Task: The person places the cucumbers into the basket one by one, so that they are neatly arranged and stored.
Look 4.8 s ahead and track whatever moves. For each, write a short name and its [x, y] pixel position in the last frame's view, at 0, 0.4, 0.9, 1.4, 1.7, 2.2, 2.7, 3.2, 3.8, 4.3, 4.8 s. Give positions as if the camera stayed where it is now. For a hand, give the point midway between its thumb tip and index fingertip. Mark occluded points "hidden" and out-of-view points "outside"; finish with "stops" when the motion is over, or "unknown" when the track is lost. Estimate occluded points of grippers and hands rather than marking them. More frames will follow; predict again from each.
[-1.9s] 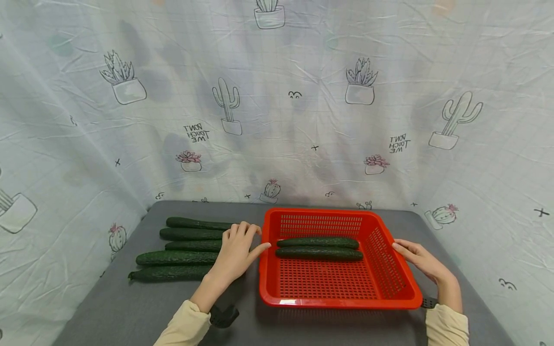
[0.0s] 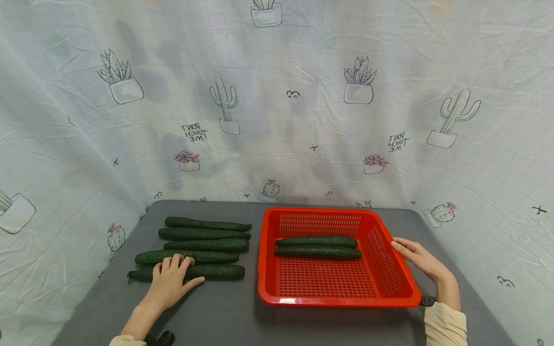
long dark green cucumber: [186, 272] [186, 273] [186, 273] [187, 270] [187, 262] [196, 251] [209, 244] [225, 239] [244, 236] [261, 233] [276, 229]
left hand: [195, 274] [195, 274] [194, 272] [196, 269] [197, 261] [204, 251] [217, 246] [234, 241] [256, 238] [269, 233] [285, 229]

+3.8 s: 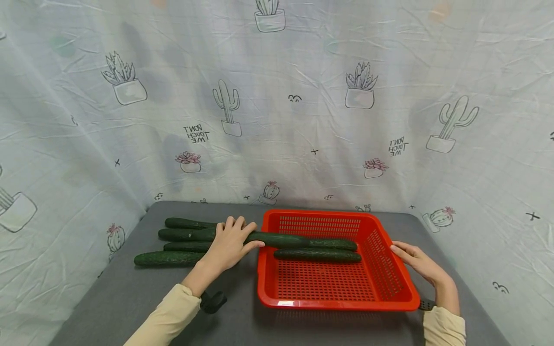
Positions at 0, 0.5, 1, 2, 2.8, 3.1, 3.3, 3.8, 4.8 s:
long dark green cucumber: [245, 237] [262, 234] [278, 230] [313, 236] [320, 241] [323, 244] [323, 247] [323, 255] [323, 263]
left hand: [256, 240] [270, 235] [285, 231] [321, 233] [330, 238] [332, 241] [332, 246] [331, 254] [328, 261]

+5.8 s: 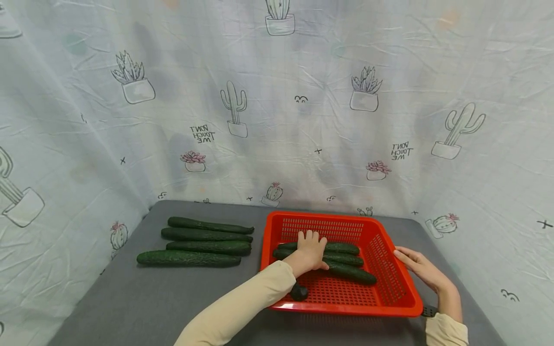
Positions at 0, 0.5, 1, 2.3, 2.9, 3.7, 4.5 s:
left hand: [326, 258] [321, 249] [316, 243] [270, 238] [243, 249] [208, 256] [196, 262]

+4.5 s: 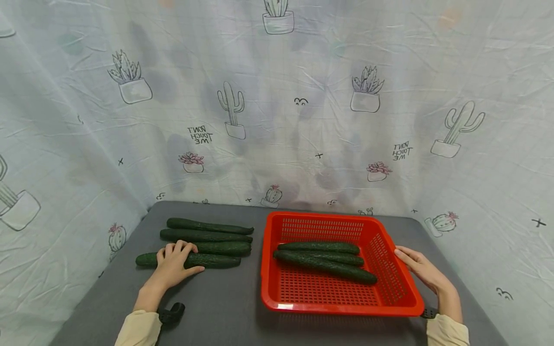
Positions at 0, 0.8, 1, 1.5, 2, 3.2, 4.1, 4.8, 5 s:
thick bumpy green cucumber: [188, 260] [188, 259] [189, 259] [189, 255] [191, 250] [212, 247] [244, 240] [274, 244] [286, 246]
left hand: [196, 263] [196, 261] [196, 261] [198, 258] [200, 250] [224, 248] [255, 242] [286, 247] [296, 250]

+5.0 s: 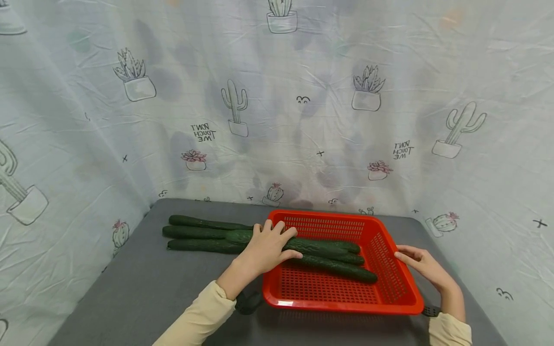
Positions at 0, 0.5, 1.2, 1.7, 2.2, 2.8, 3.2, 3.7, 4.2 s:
thick bumpy green cucumber: [287, 243] [307, 245] [329, 255] [331, 256] [330, 264] [330, 269] [328, 271] [327, 277] [327, 277]
left hand: [297, 248] [319, 247] [341, 257] [342, 258] [340, 264] [339, 270] [336, 274] [333, 275] [329, 273]

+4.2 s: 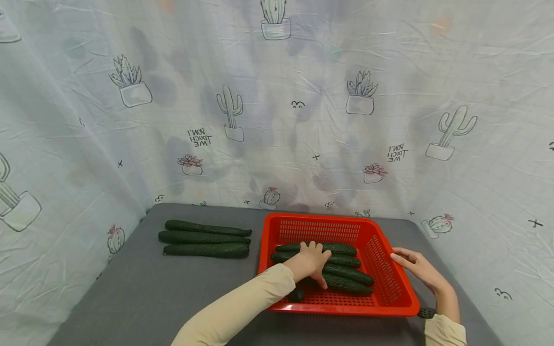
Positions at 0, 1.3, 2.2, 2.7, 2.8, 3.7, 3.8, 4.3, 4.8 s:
left hand: [326, 276] [306, 247] [264, 236] [240, 246] [236, 248] [223, 251] [223, 251] [222, 254] [224, 257]

